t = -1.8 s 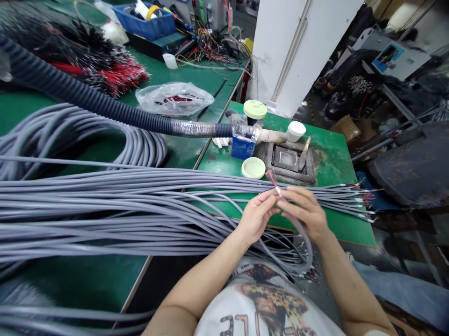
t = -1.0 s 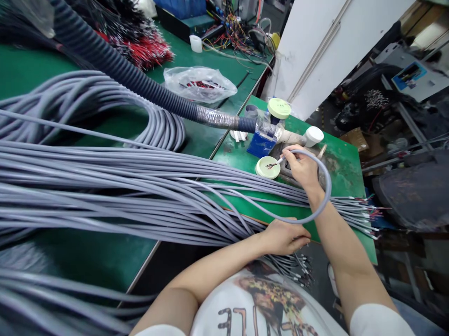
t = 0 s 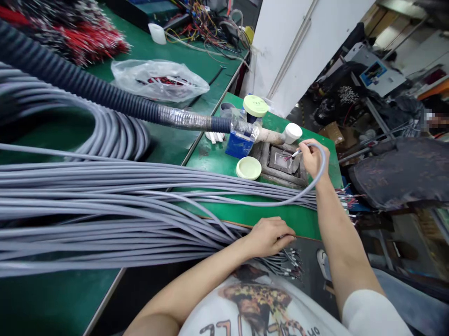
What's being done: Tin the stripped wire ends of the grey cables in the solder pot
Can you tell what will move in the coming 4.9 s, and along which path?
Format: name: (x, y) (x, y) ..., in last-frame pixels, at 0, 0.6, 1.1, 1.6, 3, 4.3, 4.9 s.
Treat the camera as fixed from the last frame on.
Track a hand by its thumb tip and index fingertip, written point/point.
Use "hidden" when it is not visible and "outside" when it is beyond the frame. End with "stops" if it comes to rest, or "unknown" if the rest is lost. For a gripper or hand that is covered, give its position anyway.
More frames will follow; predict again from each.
grey cable with stripped wire ends: (316, 181) (306, 177) (333, 248) (318, 286) (318, 290) (256, 216) (330, 218)
left hand: (295, 239)/(296, 238) (294, 240)/(296, 238) (298, 241)/(305, 242) (307, 230)/(307, 233) (302, 227)/(296, 234) (302, 217)/(296, 213) (318, 225)/(314, 215)
right hand: (302, 145)/(299, 147) (294, 146)/(292, 150) (316, 204)/(315, 194) (304, 256)/(309, 251) (300, 256)/(305, 248) (309, 232)/(296, 223) (351, 238)/(338, 230)

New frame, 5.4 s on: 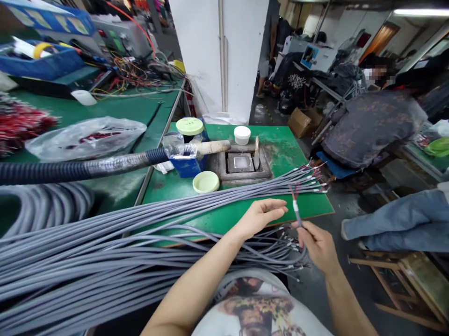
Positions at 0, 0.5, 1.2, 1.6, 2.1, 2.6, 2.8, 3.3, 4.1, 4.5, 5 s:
grey cable with stripped wire ends: (303, 250) (281, 234) (273, 233) (276, 234) (276, 239) (276, 242) (278, 242) (268, 237) (257, 220) (257, 219) (271, 206)
left hand: (285, 211)/(286, 205) (267, 213)/(266, 214) (258, 216)/(259, 215) (263, 218)/(259, 220) (266, 212)/(268, 215) (268, 210)/(264, 213) (264, 211)/(262, 212) (253, 208)/(252, 210) (242, 208)/(244, 209) stops
right hand: (302, 231)/(295, 225) (280, 237)/(273, 231) (273, 238)/(266, 236) (271, 235)/(265, 231) (271, 222)/(269, 230) (268, 220)/(267, 230) (267, 220)/(267, 222) (257, 204)/(255, 207) (210, 174)/(212, 176) (210, 174)/(211, 175) (246, 156)/(247, 157)

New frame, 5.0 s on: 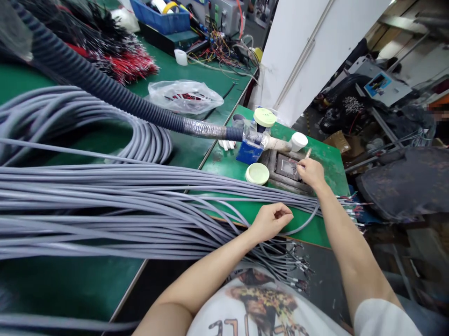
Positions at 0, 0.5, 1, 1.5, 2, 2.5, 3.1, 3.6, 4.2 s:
grey cable with stripped wire ends: (306, 224) (305, 224) (305, 224) (319, 233) (327, 255) (327, 254) (325, 255) (315, 251) (309, 250)
left hand: (293, 217)/(292, 219) (293, 216)/(293, 219) (293, 217)/(293, 220) (295, 216)/(292, 218) (313, 210)/(309, 207) (318, 218)/(316, 209) (316, 232)/(316, 232) (306, 232)/(308, 230) (298, 227)/(299, 227)
right hand: (300, 166)/(298, 166) (296, 167)/(295, 167) (296, 167)/(295, 168) (308, 177)/(309, 183) (316, 207)/(314, 216) (325, 224)/(321, 202) (327, 211)/(318, 219) (319, 216)/(316, 216) (303, 213)/(301, 213)

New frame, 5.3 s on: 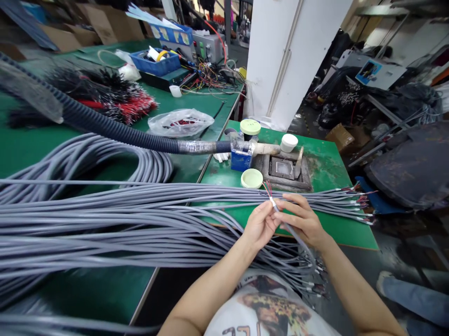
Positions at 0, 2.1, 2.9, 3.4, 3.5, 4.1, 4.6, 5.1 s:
grey cable with stripped wire ends: (303, 245) (300, 189) (318, 203) (314, 252) (318, 254) (316, 256) (317, 259) (314, 254)
left hand: (274, 203)/(279, 202) (283, 219)/(283, 206) (284, 214)/(285, 205) (296, 220)/(301, 225) (303, 227)/(306, 234) (298, 223)/(295, 222) (298, 221)/(293, 223) (295, 218)/(290, 222)
right hand: (286, 221)/(277, 215) (294, 149)/(291, 151) (301, 158)/(295, 155) (314, 237)/(307, 226) (309, 236)/(306, 236) (299, 239)/(303, 248) (298, 229)/(297, 226) (297, 219)/(297, 223)

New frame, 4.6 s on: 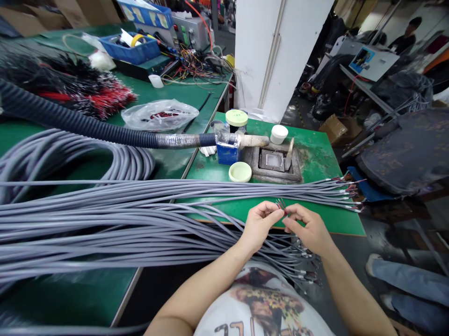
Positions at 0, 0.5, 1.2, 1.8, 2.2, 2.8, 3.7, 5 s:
grey cable with stripped wire ends: (302, 248) (298, 243) (288, 234) (286, 233) (286, 232) (304, 216) (301, 212) (304, 230)
left hand: (284, 212)/(280, 214) (280, 209)/(276, 213) (274, 204)/(274, 205) (272, 204)/(271, 207) (271, 202)/(271, 205) (274, 206)/(276, 207) (274, 206)/(276, 208) (264, 195)/(265, 188)
right hand: (284, 220)/(283, 217) (283, 210)/(283, 214) (275, 208)/(276, 199) (270, 210)/(272, 199) (272, 199)/(274, 202) (282, 161)/(283, 164) (278, 158)/(277, 166) (274, 191)/(276, 194)

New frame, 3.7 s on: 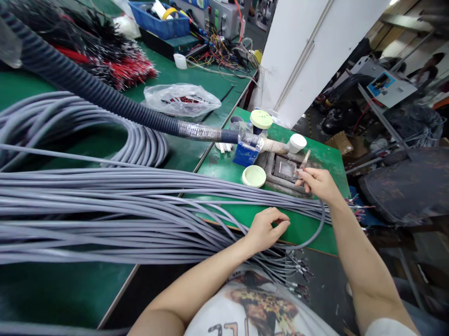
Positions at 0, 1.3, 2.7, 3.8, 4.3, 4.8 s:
grey cable with stripped wire ends: (316, 234) (325, 259) (309, 260) (314, 236) (308, 226) (313, 227)
left hand: (288, 222)/(290, 224) (282, 210)/(283, 201) (289, 211)/(287, 210) (288, 219)/(290, 214) stops
right hand: (300, 172)/(295, 179) (297, 210)/(296, 212) (291, 212)/(289, 215) (296, 177)/(300, 182) (292, 171)/(293, 174) (294, 170)/(297, 174)

